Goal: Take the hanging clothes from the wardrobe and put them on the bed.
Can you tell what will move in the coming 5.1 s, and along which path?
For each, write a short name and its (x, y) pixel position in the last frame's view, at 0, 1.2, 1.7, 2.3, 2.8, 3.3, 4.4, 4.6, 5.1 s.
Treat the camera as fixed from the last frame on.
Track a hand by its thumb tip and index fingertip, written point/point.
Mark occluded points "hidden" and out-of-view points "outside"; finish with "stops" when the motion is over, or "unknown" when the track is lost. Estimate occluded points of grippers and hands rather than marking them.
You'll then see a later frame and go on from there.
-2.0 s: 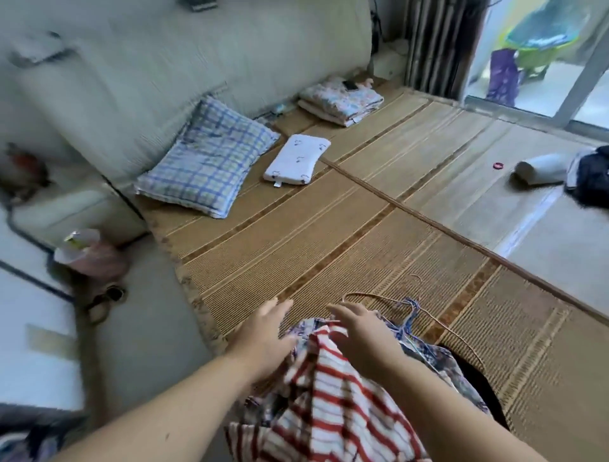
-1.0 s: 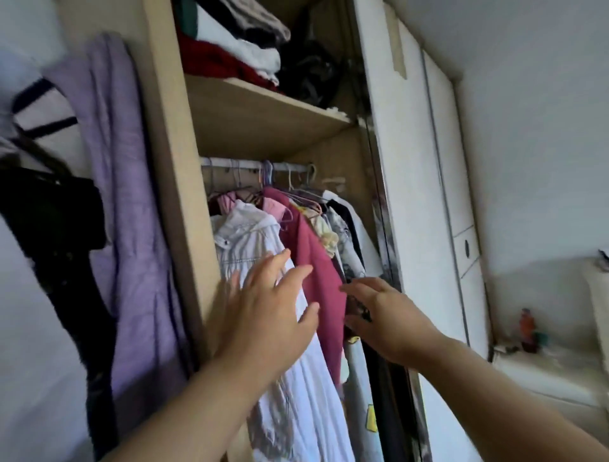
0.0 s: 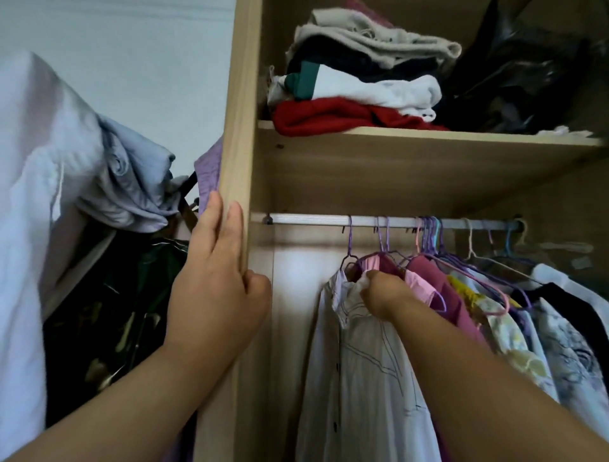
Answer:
white button-up shirt on hanger: (366, 381) outside hidden hidden hidden hidden hidden hidden hidden
left hand: (249, 272)/(229, 199) outside/(429, 393) unknown
right hand: (370, 293)/(366, 287) outside unknown

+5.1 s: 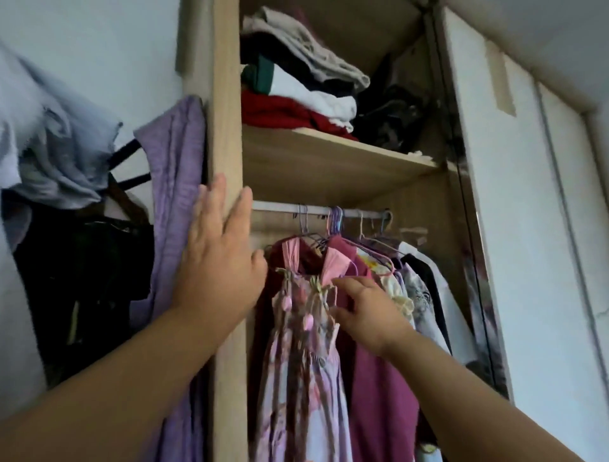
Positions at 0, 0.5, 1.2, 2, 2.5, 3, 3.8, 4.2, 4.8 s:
pink floral dress on hanger: (304, 362) (305, 341) (284, 316) outside outside hidden hidden hidden hidden
left hand: (259, 249)/(243, 185) (239, 236)/(218, 175) (245, 233)/(225, 171) (398, 336)/(386, 319) outside unknown
right hand: (331, 309)/(330, 277) (331, 257)/(334, 259) (329, 223)/(324, 229) (516, 328)/(515, 342) outside unknown

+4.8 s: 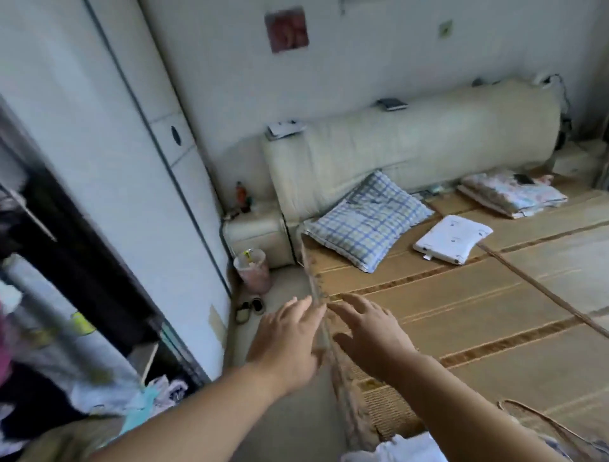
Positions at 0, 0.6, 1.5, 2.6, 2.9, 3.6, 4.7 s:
magenta collared shirt on hanger: (5, 357) (5, 357) outside outside outside (123, 302) outside
left hand: (324, 341)/(324, 293) outside unknown
right hand: (330, 330)/(322, 294) outside outside outside outside (134, 205)/(143, 205) outside

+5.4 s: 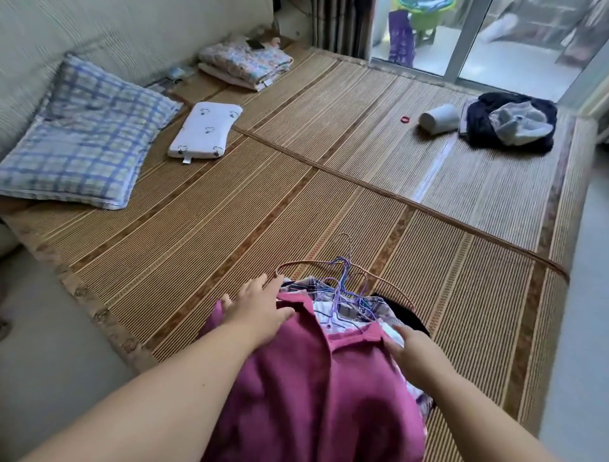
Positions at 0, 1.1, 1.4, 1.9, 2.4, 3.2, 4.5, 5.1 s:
magenta collared shirt on hanger: (319, 395) hidden hidden hidden hidden hidden hidden (300, 394)

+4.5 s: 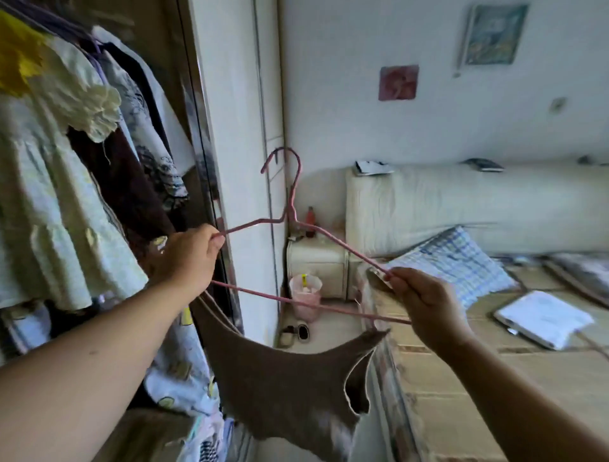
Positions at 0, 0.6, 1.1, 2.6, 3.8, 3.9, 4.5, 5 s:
brown camisole on pink hanger: (290, 386) outside outside hidden hidden hidden hidden hidden
bunch of assorted clothes on hangers: (86, 191) (86, 191) (86, 191) (86, 191) (93, 122) (87, 121) outside outside
left hand: (218, 231)/(217, 236) (513, 436)/(506, 446) outside (244, 218)/(239, 174) (96, 40)/(65, 14) (91, 43)/(64, 18) (10, 1)/outside outside
right hand: (387, 278)/(378, 279) outside outside (257, 235)/(254, 196) (94, 30)/(107, 47) (90, 33)/(101, 48) outside outside

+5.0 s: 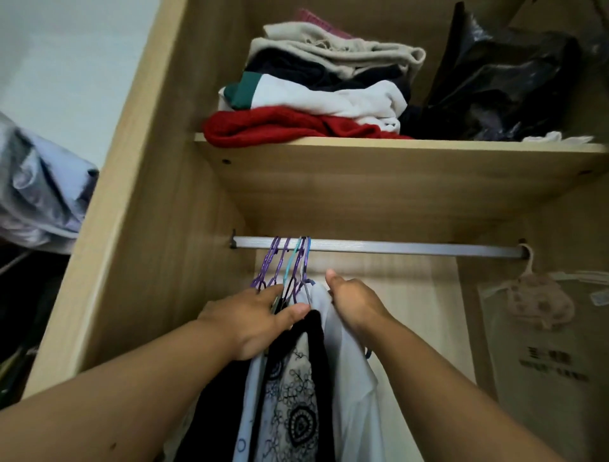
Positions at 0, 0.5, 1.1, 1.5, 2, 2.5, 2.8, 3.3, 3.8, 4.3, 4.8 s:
black garment on blue hanger: hidden (335, 409) (392, 414) outside hidden hidden hidden hidden hidden hidden hidden
bunch of assorted clothes on hangers: (290, 391) (262, 405) (279, 426) (279, 357) (279, 357) hidden hidden hidden hidden hidden hidden
left hand: (307, 304)/(288, 278) (324, 304)/(301, 278) (333, 331)/(328, 294) (446, 352)/(417, 290) outside unknown
right hand: (330, 267)/(331, 292) (308, 301)/(315, 310) (414, 279)/(411, 282) (592, 351)/(573, 334) unknown

